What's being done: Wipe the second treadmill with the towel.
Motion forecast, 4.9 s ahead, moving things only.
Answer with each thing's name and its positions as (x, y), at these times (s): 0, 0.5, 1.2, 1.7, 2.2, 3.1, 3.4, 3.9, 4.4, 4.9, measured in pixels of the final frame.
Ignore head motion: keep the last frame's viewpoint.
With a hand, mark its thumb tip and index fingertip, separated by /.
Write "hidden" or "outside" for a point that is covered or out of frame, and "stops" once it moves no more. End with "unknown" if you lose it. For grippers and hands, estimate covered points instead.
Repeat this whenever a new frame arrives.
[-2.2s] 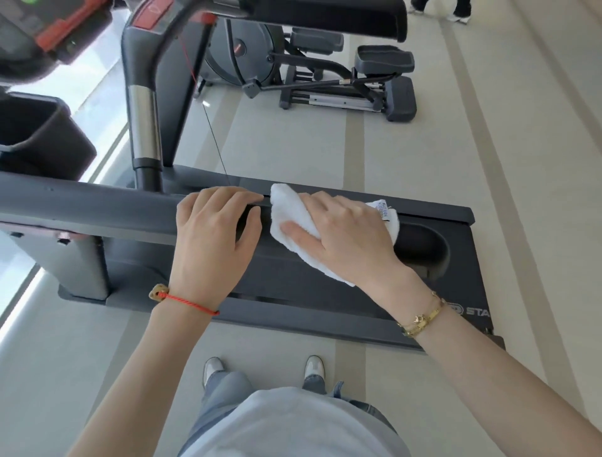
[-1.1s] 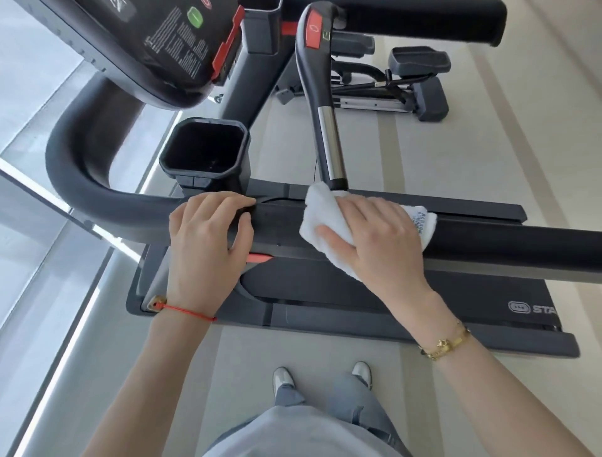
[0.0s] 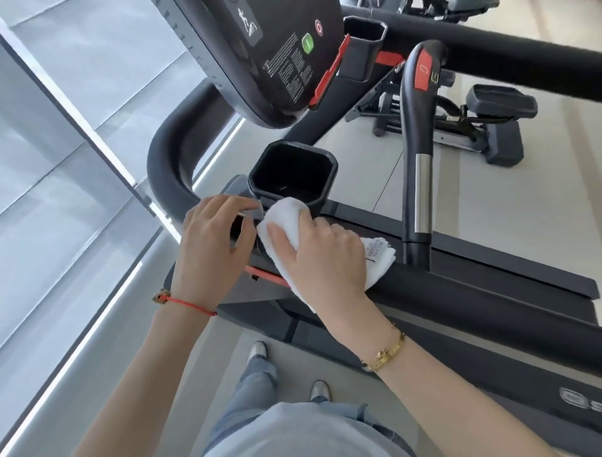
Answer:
white towel: (309, 250) (337, 206) (327, 180) (308, 169) (321, 181) (304, 166) (308, 170) (320, 182) (320, 191) (321, 188)
left hand: (245, 217)/(255, 209) (245, 168)/(251, 148) (259, 168)/(262, 150) stops
right hand: (275, 221)/(306, 230) (351, 168)/(354, 212) (309, 162)/(323, 149) (293, 154)/(310, 151) (307, 160)/(324, 157) (290, 149)/(300, 147) (297, 156)/(311, 155) (309, 158)/(323, 157) (310, 172)/(332, 174) (309, 172)/(329, 165)

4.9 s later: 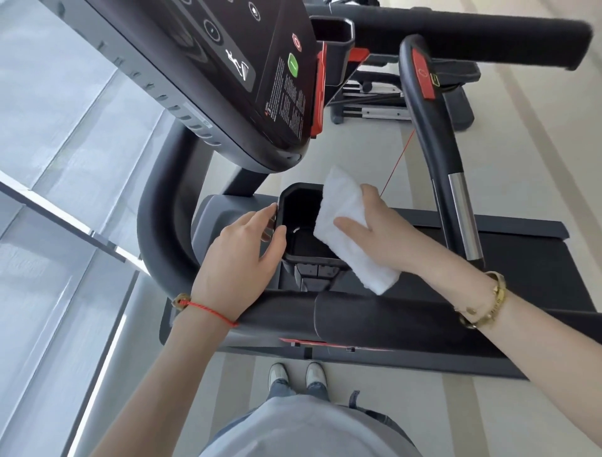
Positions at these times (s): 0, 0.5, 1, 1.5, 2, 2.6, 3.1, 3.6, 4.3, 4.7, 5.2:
white towel: (350, 229) (318, 209) (340, 213) (345, 218) (345, 215) (322, 209) (344, 216) (347, 224) (341, 254) (346, 270) (306, 263)
left hand: (281, 226)/(277, 201) (282, 226)/(278, 201) (284, 226)/(279, 201) (282, 227)/(280, 203) (282, 227)/(280, 202) (281, 227)/(278, 202) (282, 228)/(280, 202) (281, 228)/(279, 203) (269, 233)/(277, 208) (260, 239)/(272, 217) (243, 239)/(253, 218)
right hand: (335, 215)/(349, 200) (298, 197)/(310, 189) (323, 196)/(333, 194) (332, 195)/(340, 189) (328, 199)/(336, 196) (307, 198)/(320, 192) (329, 197)/(336, 190) (336, 208)/(353, 186) (326, 274)/(323, 249) (322, 276)/(330, 259) (264, 231)/(289, 233)

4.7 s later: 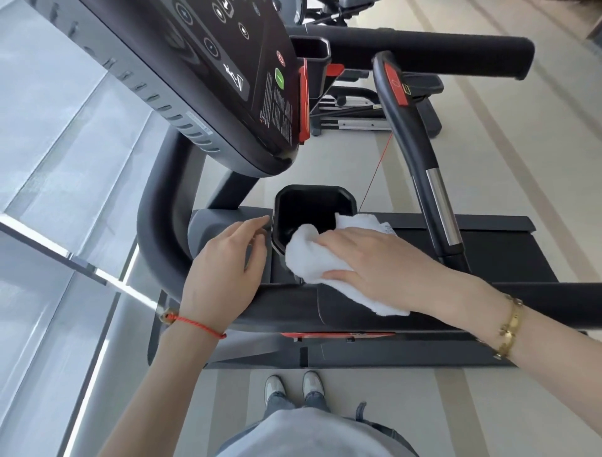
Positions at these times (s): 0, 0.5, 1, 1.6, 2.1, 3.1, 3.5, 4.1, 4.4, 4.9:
white towel: (340, 259) (303, 257) (299, 254) (344, 228) (313, 209) (335, 213) (336, 215) (340, 229) (336, 213) (327, 210)
left hand: (258, 236)/(268, 216) (242, 237)/(250, 218) (243, 239)/(251, 222) (258, 232)/(266, 216) (276, 222)/(272, 201) stops
right hand: (320, 266)/(325, 251) (262, 229)/(284, 230) (266, 240)/(292, 237) (328, 224)/(350, 211) (303, 205)/(301, 170) (314, 209)/(321, 178) (318, 205)/(334, 179) (321, 220)/(341, 179) (321, 194)/(337, 177) (301, 202)/(308, 183)

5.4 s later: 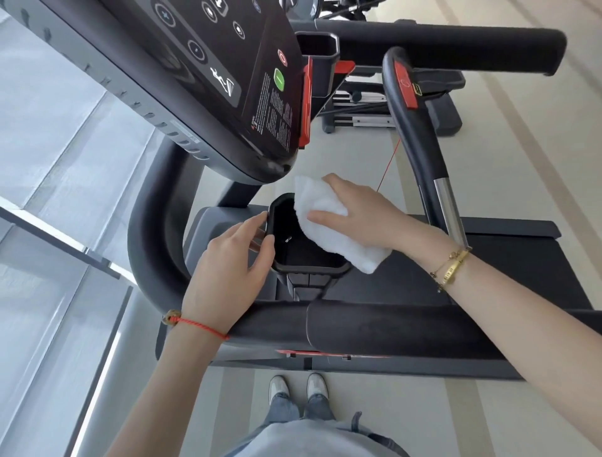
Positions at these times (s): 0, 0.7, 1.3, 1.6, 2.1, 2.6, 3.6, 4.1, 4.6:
white towel: (334, 222) (321, 220) (318, 223) (331, 222) (334, 225) (339, 225) (318, 268) (290, 270) (289, 253)
left hand: (270, 237)/(269, 211) (270, 237)/(269, 211) (270, 237)/(271, 212) (269, 236)/(270, 210) (269, 237)/(269, 211) (270, 238)/(270, 211) (240, 252)/(248, 232) (232, 252)/(243, 237) (236, 251)/(245, 239)
right hand: (308, 213)/(323, 198) (295, 209)/(303, 191) (293, 208)/(302, 189) (303, 206)/(317, 196) (320, 199)/(332, 191) (324, 201)/(333, 190) (274, 271)/(307, 268) (250, 252)/(287, 266) (257, 234)/(288, 244)

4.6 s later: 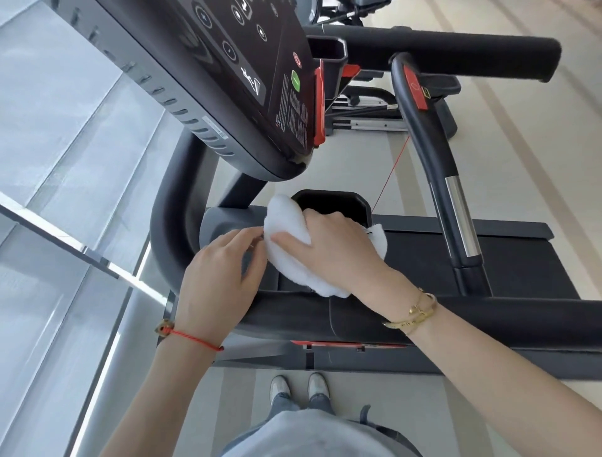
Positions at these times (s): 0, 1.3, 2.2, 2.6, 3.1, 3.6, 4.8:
white towel: (309, 247) (329, 218) (352, 221) (352, 218) (350, 252) (328, 255) outside
left hand: (260, 244)/(267, 233) (295, 231)/(287, 207) (296, 230)/(288, 204) (295, 229)/(288, 205) (288, 228)/(289, 206) (265, 254)/(272, 235) (415, 456)/(437, 448)
right hand: (279, 228)/(306, 239) (307, 203)/(310, 187) (339, 195)/(346, 201) (336, 191)/(345, 195) (341, 264)/(332, 242) (306, 261)/(338, 255) outside

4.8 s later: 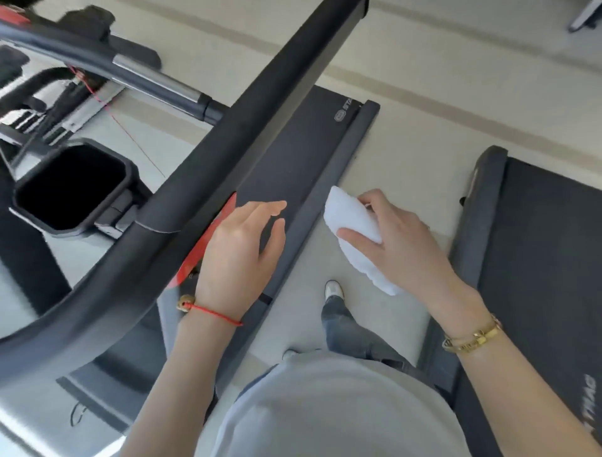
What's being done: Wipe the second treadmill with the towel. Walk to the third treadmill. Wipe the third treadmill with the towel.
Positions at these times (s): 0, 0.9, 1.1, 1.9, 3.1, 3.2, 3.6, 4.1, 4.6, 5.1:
white towel: (357, 236) (545, 156) (595, 142) outside outside outside outside outside outside outside
left hand: (275, 223)/(280, 207) (499, 102)/(507, 99) (552, 88)/(564, 87) outside outside outside outside stops
right hand: (344, 227)/(359, 212) (540, 134)/(545, 144) (593, 119)/(600, 132) outside outside outside outside outside outside outside

